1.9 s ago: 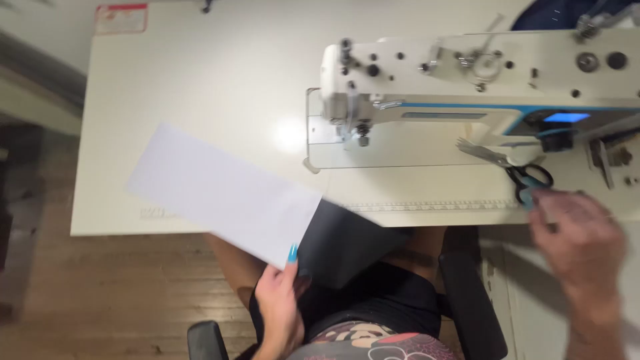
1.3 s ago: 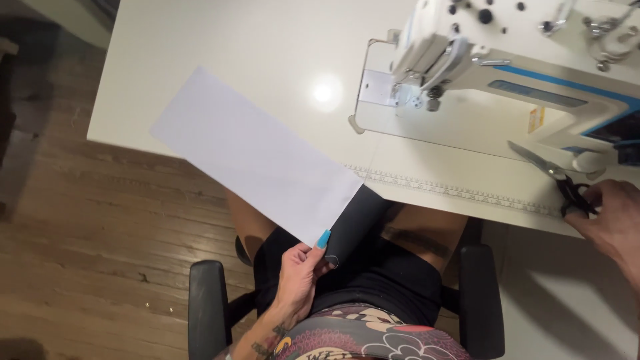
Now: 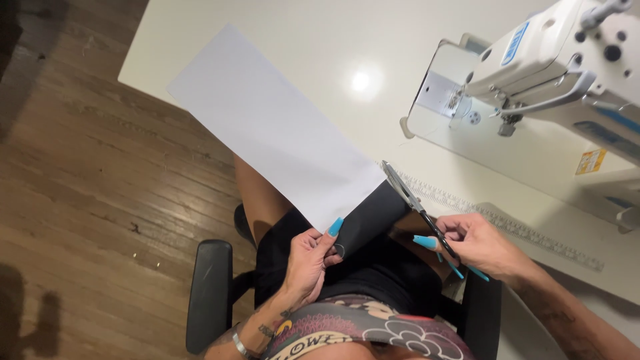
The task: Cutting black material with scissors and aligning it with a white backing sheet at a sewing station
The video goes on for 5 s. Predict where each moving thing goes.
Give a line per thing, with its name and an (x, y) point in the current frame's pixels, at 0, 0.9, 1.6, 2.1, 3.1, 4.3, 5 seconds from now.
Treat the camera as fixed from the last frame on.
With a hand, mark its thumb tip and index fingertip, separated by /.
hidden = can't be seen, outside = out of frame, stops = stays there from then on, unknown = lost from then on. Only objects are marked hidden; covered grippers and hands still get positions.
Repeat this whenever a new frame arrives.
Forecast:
black-handled metal scissors: (420, 208) (360, 107) (305, 112) (305, 95) (356, 100) hidden hidden
sewn black-and-white strip: (305, 165) (319, 91) (327, 70) (327, 71) (41, 303) outside outside
left hand: (336, 228)/(331, 245) (267, 102)/(270, 110) (280, 58)/(269, 70) (146, 27)/(154, 63) outside outside outside
right hand: (430, 242)/(453, 252) (363, 122)/(353, 150) (342, 130)/(292, 162) (326, 116)/(303, 141) (366, 132)/(391, 109) outside outside

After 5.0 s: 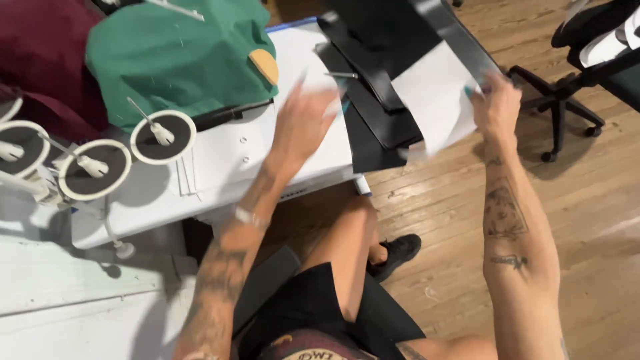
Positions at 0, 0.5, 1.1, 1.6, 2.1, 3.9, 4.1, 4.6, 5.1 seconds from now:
sewn black-and-white strip: (420, 65) (422, 94) (422, 94) (422, 94) (422, 94) (422, 94) (422, 94) (422, 94) hidden
white backing sheet: (312, 85) (312, 85) (307, 133) (380, 237) (476, 314) outside outside outside hidden
black rectangular material piece: (370, 145) (370, 145) (370, 145) (370, 145) (370, 145) hidden outside outside outside
left hand: (337, 109)/(341, 90) (310, 170)/(315, 149) (302, 149)/(305, 142) (324, 184)/(318, 206) (363, 178)/(374, 170) (594, 165)/outside outside outside outside
right hand: (474, 92)/(479, 70) (435, 226)/(446, 221) (405, 270)/(404, 265) (407, 300)/(462, 249) (483, 336)/(497, 300) outside outside outside outside

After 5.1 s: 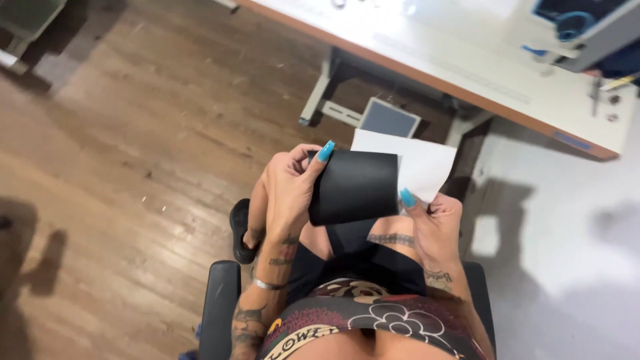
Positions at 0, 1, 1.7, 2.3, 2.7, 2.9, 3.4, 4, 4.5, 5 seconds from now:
white backing sheet: (412, 165) (466, 218) (437, 107) (388, 113) (360, 119) (356, 128) (358, 127) (359, 131) (357, 132) (354, 129)
black rectangular material piece: (355, 187) (389, 228) (418, 156) (386, 160) (366, 165) (360, 160) stops
left hand: (329, 154)/(330, 157) (422, 195)/(417, 190) (411, 112)/(408, 107) (355, 115)/(353, 115) (333, 140)/(306, 112) (321, 145)/(317, 144) (321, 140)/(317, 138) stops
right hand: (400, 189)/(399, 190) (542, 188)/(530, 156) (463, 170)/(501, 145) (424, 147)/(432, 145) (394, 146)/(412, 139) (393, 147)/(408, 144) (394, 136)/(420, 117) (395, 138)/(408, 133) (396, 135)/(403, 128) (388, 135)/(393, 133)

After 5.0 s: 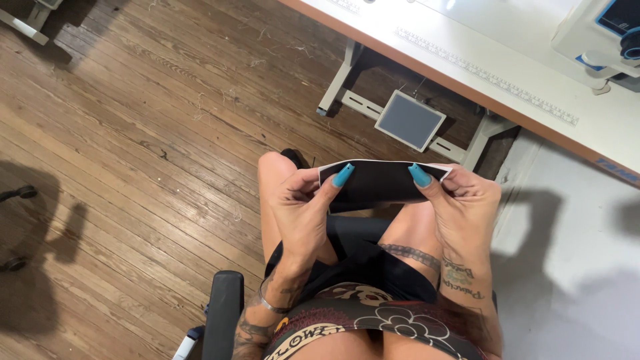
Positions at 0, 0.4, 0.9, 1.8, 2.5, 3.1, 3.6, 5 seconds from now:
white backing sheet: (382, 161) (382, 158) (382, 158) (386, 168) (387, 163) (392, 166) (395, 178) (478, 205)
black rectangular material piece: (380, 184) (380, 182) (378, 180) (385, 193) (390, 194) (392, 193) (393, 212) (466, 212)
left hand: (345, 173)/(335, 166) (352, 171)/(341, 160) (344, 173)/(338, 165) (346, 186)/(339, 179) (343, 184)/(334, 176) (345, 186)/(342, 181) (348, 198)/(344, 189) (388, 10)/outside
right hand: (420, 171)/(425, 168) (419, 167)/(420, 165) (415, 166)/(425, 168) (432, 170)/(434, 179) (431, 166)/(432, 177) (449, 171)/(441, 189) (455, 183)/(445, 206) (535, 240)/(539, 208)

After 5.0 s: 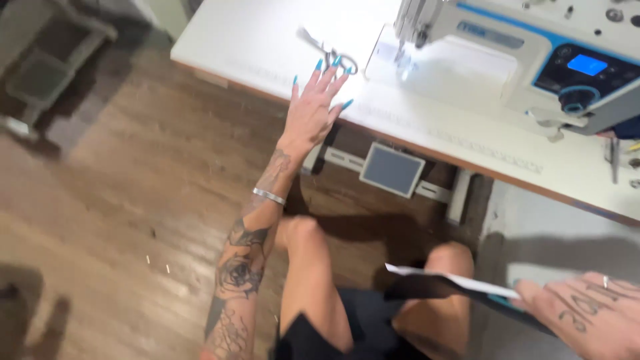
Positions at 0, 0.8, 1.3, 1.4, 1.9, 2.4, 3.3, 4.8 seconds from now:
white backing sheet: (460, 282) (411, 186) (404, 176) (406, 175) (382, 135) (359, 127) (333, 117) (310, 85)
black rectangular material piece: (450, 291) (374, 170) (395, 179) (397, 178) (369, 138) (368, 83) (341, 90) (323, 60)
left hand: (343, 102)/(345, 73) (333, 17)/outside (338, 68)/(349, 40) (341, 56)/(350, 26) outside (300, 78)/(337, 85) (267, 34)/outside (357, 93)/(378, 79)
right hand: (525, 320)/(521, 281) (456, 204)/(466, 196) (480, 187)/(470, 204) (475, 185)/(473, 201) (443, 161)/(428, 153) (444, 60)/(442, 67) (410, 88)/(408, 108) (396, 86)/(403, 89)

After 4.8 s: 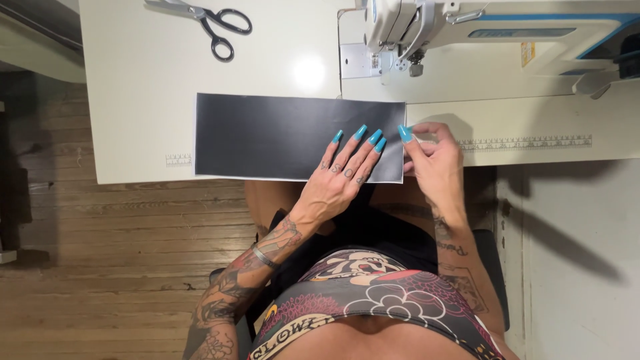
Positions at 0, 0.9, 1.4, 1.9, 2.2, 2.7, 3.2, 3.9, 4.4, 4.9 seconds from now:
white backing sheet: (298, 179) (368, 174) (372, 174) (317, 199) (281, 183) (249, 155) (262, 163) (260, 159) (271, 152) (277, 143)
black rectangular material piece: (298, 137) (280, 119) (300, 135) (297, 148) (277, 142) (274, 114) (279, 119) (278, 115) (278, 108) (281, 101)
left hand: (363, 171)/(385, 148) (349, 155)/(322, 176) (330, 189)/(331, 193) (296, 180)/(309, 149) (278, 165)/(283, 150) (346, 163)/(355, 123) (358, 158)/(365, 119) (357, 147)/(363, 111) (361, 122)/(372, 94) (360, 109)/(369, 78)
right hand: (405, 134)/(412, 128) (407, 153)/(404, 161) (418, 149)/(417, 157) (398, 140)/(394, 148) (383, 135)/(379, 137) (378, 120)/(374, 115) (394, 161)/(388, 141) (375, 169)/(374, 147) (372, 173)/(372, 148) (373, 166)/(374, 139)

